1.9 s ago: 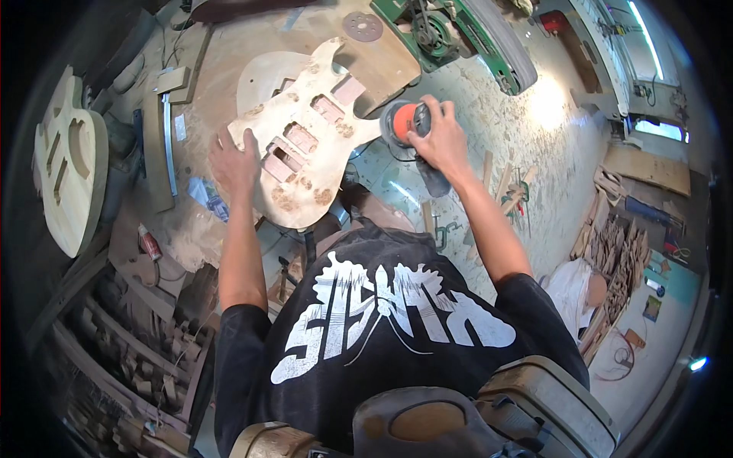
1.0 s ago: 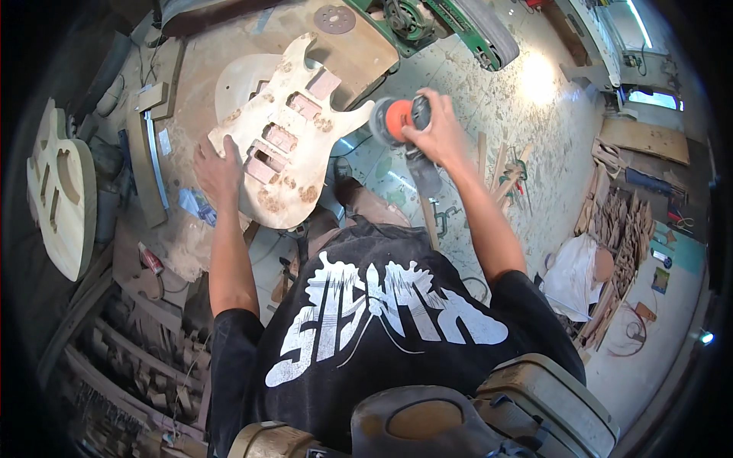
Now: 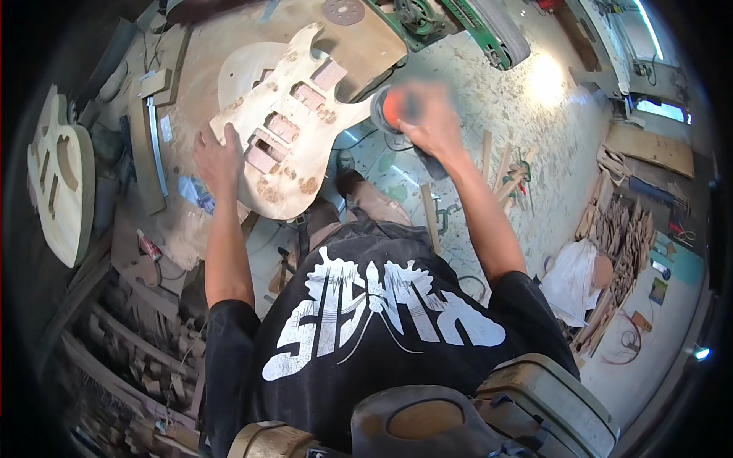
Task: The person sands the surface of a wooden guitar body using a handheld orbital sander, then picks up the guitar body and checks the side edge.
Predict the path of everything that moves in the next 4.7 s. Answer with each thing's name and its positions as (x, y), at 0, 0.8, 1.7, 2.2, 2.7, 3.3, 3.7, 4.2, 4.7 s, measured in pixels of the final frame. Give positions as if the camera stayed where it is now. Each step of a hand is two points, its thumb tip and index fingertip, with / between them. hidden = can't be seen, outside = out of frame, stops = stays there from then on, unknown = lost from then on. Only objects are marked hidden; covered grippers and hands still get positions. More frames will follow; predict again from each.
wooden guitar body with dark burl spots: (284, 125) (285, 124) (285, 124) (287, 125) (286, 125) (286, 123) (285, 124) (282, 123) (267, 128)
orange and black orbital sander: (396, 110) (355, 123) (333, 149) (326, 167) (332, 143) (323, 135) (321, 131) (422, 118) (382, 171)
left hand: (229, 127)/(202, 123) (232, 123)/(205, 121) (233, 122)/(206, 121) (233, 122)/(206, 119) (233, 122)/(206, 119) (233, 121)/(205, 118) (233, 121)/(206, 118) (259, 126)/(232, 92) (246, 147)/(211, 127)
right hand: (402, 121)/(407, 86) (367, 138)/(359, 103) (350, 163)/(327, 136) (349, 182)/(321, 159) (350, 153)/(326, 124) (340, 146)/(317, 114) (337, 144)/(317, 111) (425, 127)/(442, 90) (391, 184)/(394, 143)

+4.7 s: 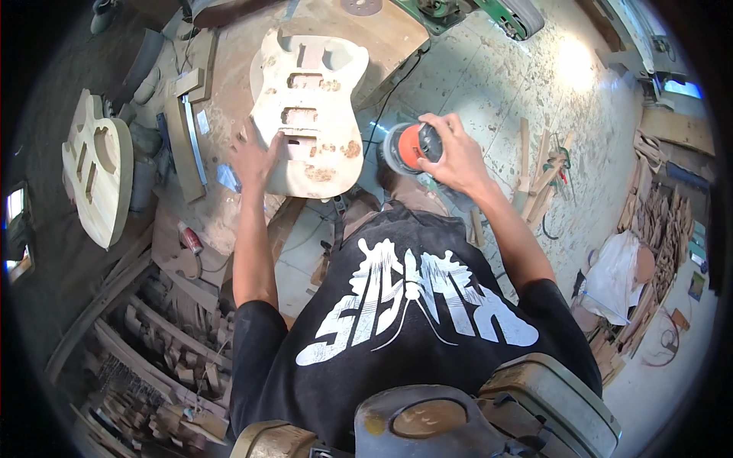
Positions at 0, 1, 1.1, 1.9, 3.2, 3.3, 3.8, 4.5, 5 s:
orange and black orbital sander: (415, 147) (399, 134) (402, 134) (385, 118) (388, 123) (374, 124) (417, 116) (385, 147) (359, 135)
left hand: (283, 135)/(248, 118) (298, 142)/(256, 131) stops
right hand: (425, 159)/(424, 118) (405, 142)/(392, 111) (409, 141)/(397, 109) (394, 128)/(379, 94) (398, 131)/(385, 96) (387, 132)/(374, 98) (425, 126)/(417, 90) (402, 157)/(384, 127) (378, 141)/(354, 113)

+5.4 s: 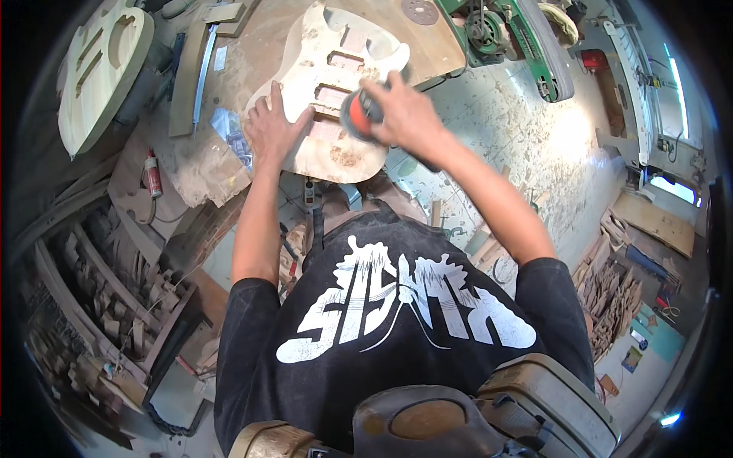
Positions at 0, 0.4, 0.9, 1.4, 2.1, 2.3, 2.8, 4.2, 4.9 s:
wooden guitar body with dark burl spots: (333, 96) (333, 95) (331, 96) (324, 98) (328, 99) (326, 97) (320, 76) (331, 86) (331, 86)
orange and black orbital sander: (363, 113) (349, 132) (361, 147) (462, 150) (439, 164) (449, 171) (450, 175) (426, 132) (405, 127)
left hand: (310, 110)/(272, 83) (310, 111)/(273, 85) (308, 111)/(272, 83) (305, 118)/(278, 77) (308, 120)/(274, 81) (305, 116)/(272, 76) (309, 96)/(265, 72) (285, 83)/(270, 78) unknown
right hand: (376, 121)/(364, 85) (368, 141)/(345, 106) (379, 161)/(355, 132) (463, 163)/(477, 132) (440, 181)/(451, 145) (450, 186)/(464, 151) (451, 190)/(465, 155) (430, 147)/(434, 115) (415, 143)/(415, 109)

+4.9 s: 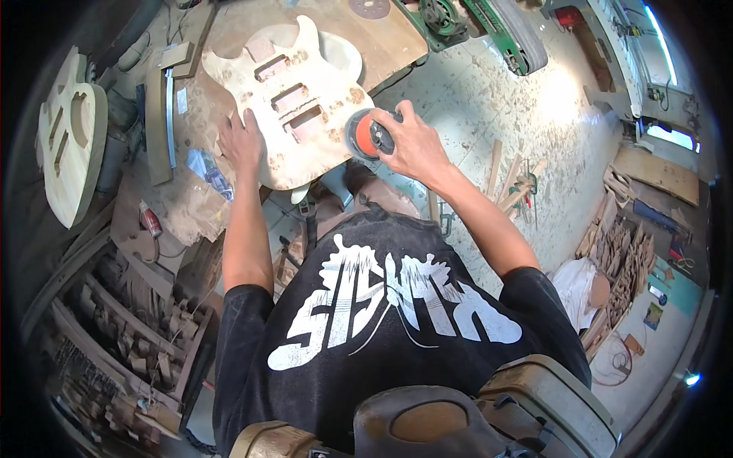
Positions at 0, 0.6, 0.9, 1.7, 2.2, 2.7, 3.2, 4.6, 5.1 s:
orange and black orbital sander: (370, 134) (360, 96) (366, 82) (356, 99) (351, 144) (345, 143) (301, 146) (346, 122) (270, 119)
right hand: (383, 148)/(376, 114) (369, 101)/(360, 65) (376, 85)/(366, 50) (369, 107)/(355, 69) (371, 162)/(347, 135) (363, 155)/(342, 122) (320, 147)/(290, 122) (355, 131)/(340, 91) (281, 117)/(252, 91)

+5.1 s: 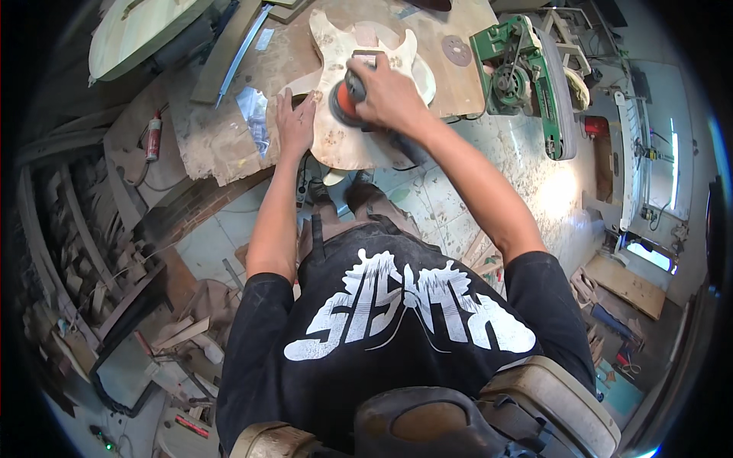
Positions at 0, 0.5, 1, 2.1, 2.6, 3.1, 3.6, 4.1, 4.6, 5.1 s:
orange and black orbital sander: (352, 97) (360, 145) (346, 105) (320, 128) (391, 116) (468, 181) (464, 194) (394, 155) (321, 137) (330, 128)
left hand: (312, 103)/(313, 90) (310, 104)/(314, 94) (302, 111)/(304, 101) (282, 160)/(308, 156) (275, 161)/(278, 155) (323, 130)/(311, 99) (309, 151)/(295, 126) (287, 159)/(287, 151) (335, 173)/(328, 152) (334, 181)/(330, 149)
right hand: (363, 101)/(351, 66) (378, 159)/(357, 126) (361, 112)/(344, 77) (333, 131)/(309, 102) (400, 129)/(393, 90) (471, 190)/(503, 162) (458, 202)/(490, 178) (401, 172)/(393, 137) (337, 142)/(313, 110) (337, 137)/(315, 106)

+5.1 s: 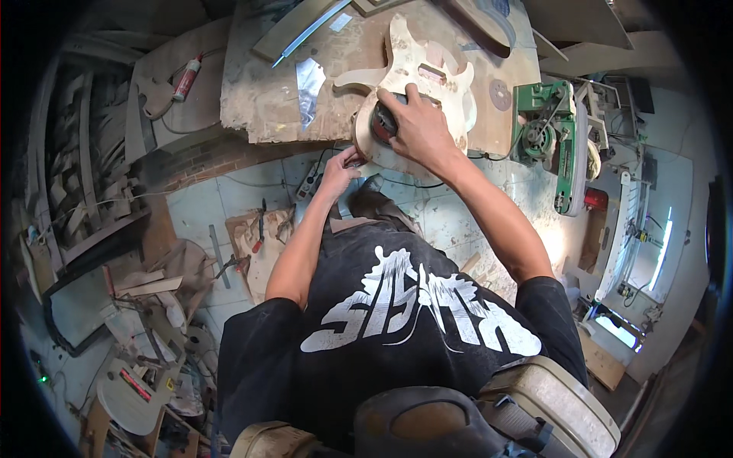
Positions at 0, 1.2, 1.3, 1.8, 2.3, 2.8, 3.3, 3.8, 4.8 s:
orange and black orbital sander: (385, 123) (385, 153) (391, 153) (489, 200) (489, 213) (496, 182) (508, 105) (485, 79) (481, 76)
left hand: (359, 176)/(364, 145) (347, 173)/(349, 142) (343, 172)/(344, 143) (302, 171)/(302, 161) (329, 167)/(327, 162) (390, 155)/(383, 160) (370, 144)/(361, 143) (368, 140)/(359, 140) (358, 131)/(351, 130)
right hand: (388, 134)/(380, 98) (401, 170)/(377, 145) (407, 171)/(387, 143) (488, 205)/(513, 188) (484, 221)/(502, 201) (495, 188)/(520, 164) (506, 107)/(530, 90) (486, 73)/(502, 56) (482, 71)/(497, 52)

